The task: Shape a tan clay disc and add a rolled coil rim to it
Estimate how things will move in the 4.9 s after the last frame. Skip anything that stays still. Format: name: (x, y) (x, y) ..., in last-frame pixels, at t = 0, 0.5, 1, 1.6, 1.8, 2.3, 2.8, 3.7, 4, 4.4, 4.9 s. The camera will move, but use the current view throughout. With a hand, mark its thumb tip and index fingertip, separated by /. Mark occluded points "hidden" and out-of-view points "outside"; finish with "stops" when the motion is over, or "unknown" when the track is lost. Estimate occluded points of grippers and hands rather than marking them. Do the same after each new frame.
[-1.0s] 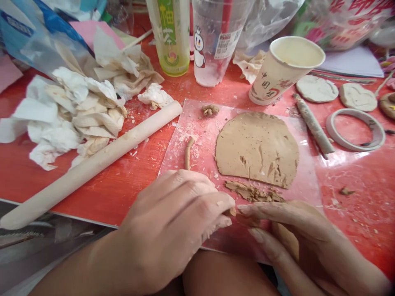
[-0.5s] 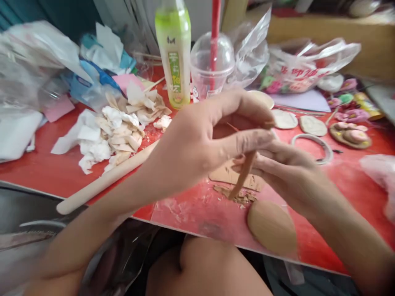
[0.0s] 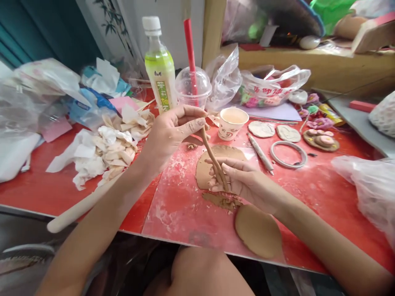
rolled tan clay coil: (213, 159) (213, 152) (211, 155) (189, 120) (215, 152) (222, 162) (211, 161) (195, 131) (216, 159) (223, 168) (202, 132)
short tan clay coil pieces: hidden hidden hidden (219, 180) (220, 179) (222, 176) (224, 172) (228, 171) (227, 172) (231, 172) (227, 171)
left hand: (207, 121)/(209, 116) (212, 120)/(214, 113) (213, 118)/(213, 113) (188, 100)/(194, 98) (212, 124)/(214, 120) (218, 138)/(222, 137) (222, 156)/(221, 134) (216, 143)/(219, 121) (226, 154)/(238, 140) (231, 154)/(242, 137) (209, 131)/(214, 122)
right hand: (222, 166)/(213, 163) (220, 169)/(212, 159) (217, 181)/(202, 175) (217, 172)/(206, 173) (227, 155)/(207, 166) (225, 157)/(206, 164) (217, 177)/(211, 172) (218, 172)/(212, 158) (232, 153)/(215, 153) (226, 161)/(220, 157) (218, 172)/(214, 161)

